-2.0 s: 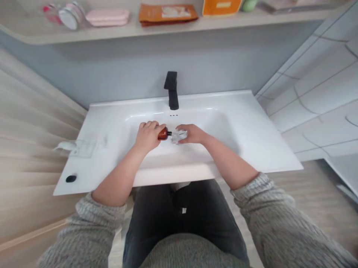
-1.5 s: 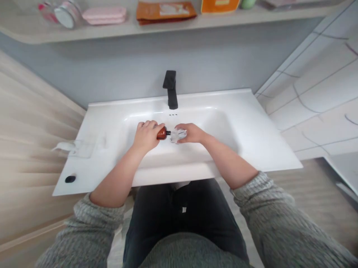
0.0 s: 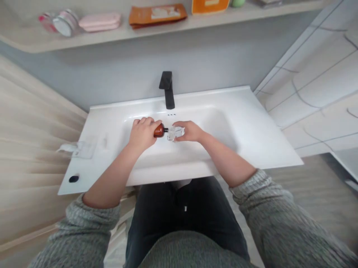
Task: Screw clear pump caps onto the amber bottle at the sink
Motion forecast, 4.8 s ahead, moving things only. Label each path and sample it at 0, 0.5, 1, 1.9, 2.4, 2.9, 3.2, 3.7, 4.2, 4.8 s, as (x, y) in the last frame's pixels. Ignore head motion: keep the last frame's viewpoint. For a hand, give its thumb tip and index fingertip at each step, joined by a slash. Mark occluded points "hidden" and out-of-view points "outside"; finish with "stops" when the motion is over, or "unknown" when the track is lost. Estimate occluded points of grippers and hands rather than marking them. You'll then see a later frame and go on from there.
amber bottle: (158, 130) (159, 130) (159, 130) (120, 140) (87, 164) (61, 183) stops
clear square bottle: (176, 132) (176, 132) (176, 132) (178, 128) (200, 141) (205, 169) (204, 177) (203, 187) (202, 191) (200, 194)
clear white pump cap: (105, 141) (105, 141) (105, 141) hidden hidden hidden hidden hidden hidden (130, 139)
left hand: (155, 134)/(162, 123) (156, 134)/(162, 122) (155, 134)/(162, 121) (139, 140)/(124, 127) unknown
right hand: (175, 140)/(172, 127) (175, 140)/(172, 127) (175, 140)/(171, 127) (176, 136)/(175, 119) (199, 152)/(202, 128) (203, 184)/(207, 155) (201, 194)/(205, 163) (200, 205)/(204, 172) (202, 206)/(203, 176) (199, 211)/(201, 177)

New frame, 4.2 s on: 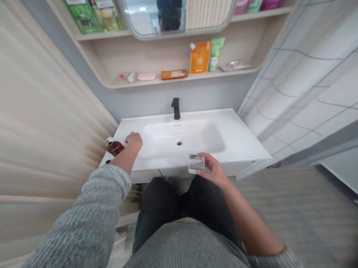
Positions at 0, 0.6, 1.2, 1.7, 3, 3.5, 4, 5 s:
clear square bottle: (196, 164) (195, 165) (187, 162) (183, 166) (183, 169) (183, 169) (183, 172) (195, 157)
clear white pump cap: hidden (152, 135) (179, 155) (182, 157) (181, 167) (181, 163) (184, 166) (195, 152)
right hand: (196, 171)/(198, 156) (194, 173)/(196, 156) (185, 169)/(187, 153) (180, 172)/(182, 155) (182, 176)/(181, 158) (182, 176)/(182, 159) (184, 177)/(183, 160) (194, 164)/(197, 150)

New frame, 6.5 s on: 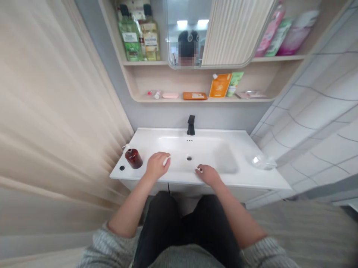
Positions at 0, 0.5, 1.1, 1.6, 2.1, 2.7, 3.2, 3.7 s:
clear square bottle: hidden hidden (188, 155) (204, 175) (198, 178) stops
clear white pump cap: (126, 147) (144, 148) (176, 150) (199, 170) (195, 170) (193, 172) stops
right hand: (197, 169)/(197, 170) (200, 169)/(201, 169) (193, 175)/(199, 154) (198, 182)/(201, 168) (194, 185)/(196, 169) stops

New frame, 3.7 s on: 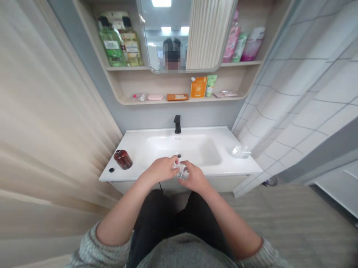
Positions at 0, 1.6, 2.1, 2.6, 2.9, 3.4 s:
amber bottle: (123, 159) (123, 159) (123, 159) (123, 159) (124, 158) (158, 152)
clear square bottle: (183, 172) (188, 160) stops
clear white pump cap: (178, 165) (114, 146) hidden hidden hidden hidden
left hand: (179, 168)/(178, 164) (117, 149)/(112, 146) (117, 155)/(114, 158) (112, 154)/(110, 149) (129, 161)/(119, 151) (162, 160)/(155, 146)
right hand: (181, 179)/(180, 164) (185, 165)/(189, 155) (185, 166)/(188, 156) stops

